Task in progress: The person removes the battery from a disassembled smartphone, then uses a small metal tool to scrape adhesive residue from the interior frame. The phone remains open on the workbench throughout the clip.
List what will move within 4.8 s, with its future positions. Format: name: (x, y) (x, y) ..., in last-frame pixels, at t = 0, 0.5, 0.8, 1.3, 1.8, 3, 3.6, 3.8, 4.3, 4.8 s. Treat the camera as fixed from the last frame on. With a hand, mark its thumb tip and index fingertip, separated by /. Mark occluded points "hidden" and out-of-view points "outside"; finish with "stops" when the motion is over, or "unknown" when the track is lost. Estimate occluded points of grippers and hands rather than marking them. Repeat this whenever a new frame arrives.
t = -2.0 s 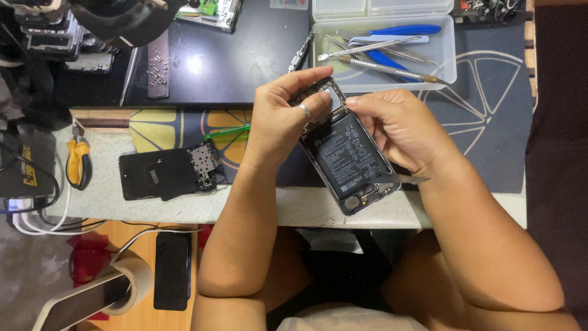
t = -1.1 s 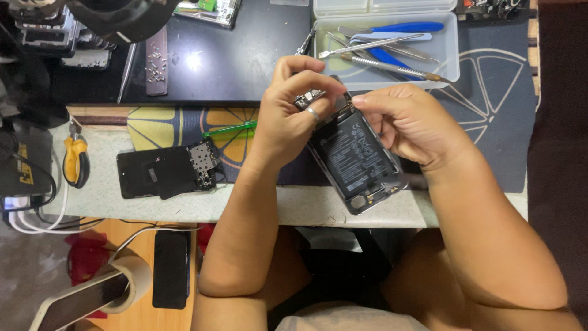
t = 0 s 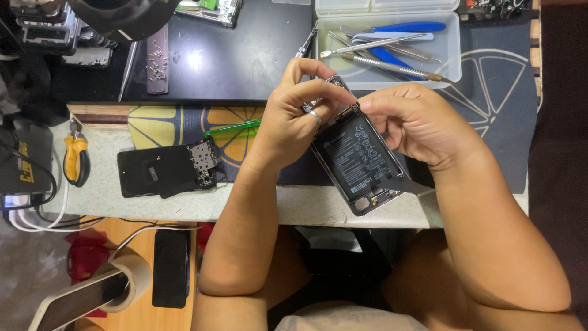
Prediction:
left hand: (334, 108)/(351, 99) (336, 110)/(350, 104) (337, 106)/(346, 95) (342, 101)/(340, 70) (343, 102)/(342, 70) (339, 104)/(345, 88) (337, 107)/(353, 103) stops
right hand: (368, 102)/(356, 110) (366, 102)/(361, 112) (362, 100)/(368, 116) (366, 99)/(372, 115) (365, 98)/(371, 116) (367, 100)/(373, 113) (365, 100)/(369, 116) (365, 101)/(366, 115) (363, 103)/(357, 114) (361, 105)/(354, 112)

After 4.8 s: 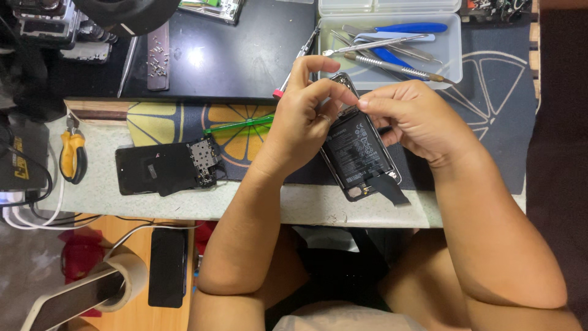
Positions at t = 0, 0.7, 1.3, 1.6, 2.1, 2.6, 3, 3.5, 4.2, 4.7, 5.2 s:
left hand: (332, 106)/(352, 102) (334, 107)/(352, 102) (342, 103)/(335, 84) (343, 102)/(333, 80) (340, 97)/(325, 78) (344, 102)/(335, 72) (347, 104)/(359, 94) (340, 105)/(351, 99) (341, 106)/(353, 99) stops

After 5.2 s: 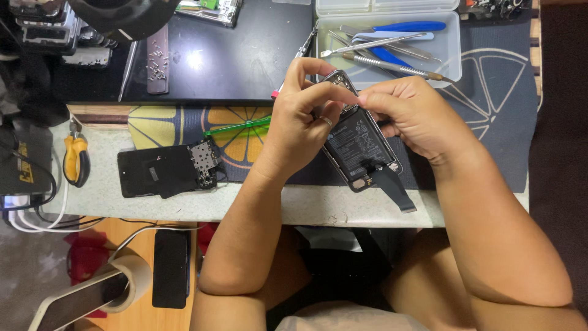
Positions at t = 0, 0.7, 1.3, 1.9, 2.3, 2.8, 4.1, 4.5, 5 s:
opened smartphone with exposed battery: (352, 132) (356, 131) (355, 132) (352, 132) (351, 132) (352, 132) (329, 145) (323, 144) (333, 134)
left hand: (341, 106)/(355, 100) (339, 102)/(344, 90) (338, 101)/(340, 89) (345, 100)/(335, 86) (348, 98)/(333, 86) (349, 97)/(334, 84) (330, 118)/(316, 98) (322, 117)/(308, 98) (317, 108)/(318, 92)
right hand: (364, 97)/(357, 107) (363, 95)/(358, 105) (362, 94)/(355, 107) (359, 97)/(351, 107) (357, 98)/(347, 107) (357, 99)/(349, 107) (345, 117)/(339, 121) (338, 116)/(329, 119) (348, 101)/(337, 109)

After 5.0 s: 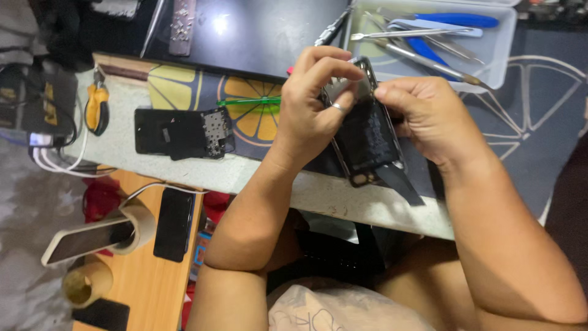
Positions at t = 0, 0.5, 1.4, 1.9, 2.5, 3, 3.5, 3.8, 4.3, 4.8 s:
opened smartphone with exposed battery: (361, 122) (365, 122) (362, 125) (373, 109) (298, 75) (273, 50) (305, 32) (308, 35) (311, 39) (310, 41)
left hand: (349, 93)/(354, 75) (354, 98)/(365, 83) (354, 100)/(371, 89) (345, 85)/(348, 66) (275, 28)/outside (253, 5)/outside outside (295, 3)/outside (298, 15)/outside (295, 18)/outside
right hand: (382, 90)/(369, 98) (377, 86)/(362, 94) (376, 85)/(362, 95) (400, 75)/(384, 83) (312, 19)/(298, 31) (291, 9)/(279, 17) outside outside (336, 2)/(322, 1) (336, 1)/(323, 0)

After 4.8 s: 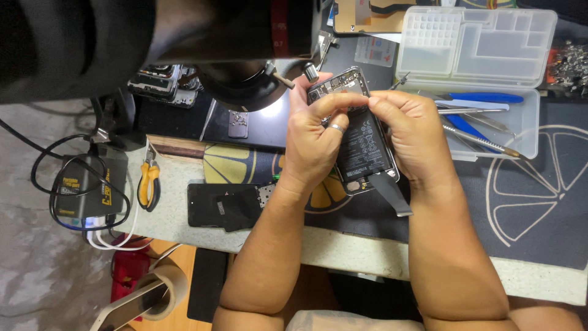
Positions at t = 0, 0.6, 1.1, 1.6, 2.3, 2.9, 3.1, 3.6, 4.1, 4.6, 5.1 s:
left hand: (343, 117)/(362, 101) (346, 117)/(358, 98) (345, 110)/(345, 93) (351, 106)/(331, 90) (351, 106)/(328, 92) (351, 107)/(328, 91) (351, 108)/(323, 86) stops
right hand: (373, 100)/(361, 98) (373, 100)/(361, 99) (372, 99)/(360, 102) (366, 103)/(354, 100) (363, 103)/(350, 101) stops

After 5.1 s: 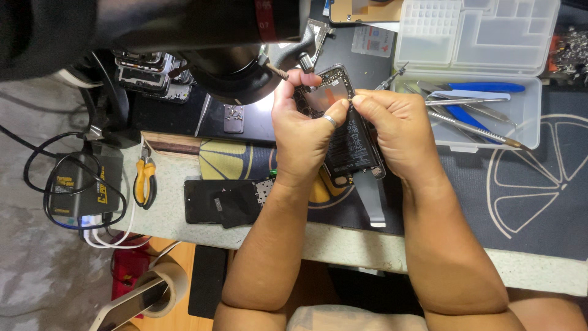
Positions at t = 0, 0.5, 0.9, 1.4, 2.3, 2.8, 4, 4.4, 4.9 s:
left hand: (345, 104)/(318, 80) (346, 100)/(318, 81) (345, 102)/(317, 81) (348, 100)/(318, 82) (346, 99)/(318, 82) (348, 96)/(316, 81) (347, 92)/(322, 76) (335, 92)/(322, 70) (332, 94)/(322, 73)
right hand: (359, 99)/(343, 97) (361, 98)/(345, 97) (358, 98)/(343, 97) (360, 98)/(344, 99) (358, 98)/(343, 97) (354, 99)/(342, 98) (358, 94)/(344, 94) (366, 93)/(358, 72) (356, 103)/(349, 88)

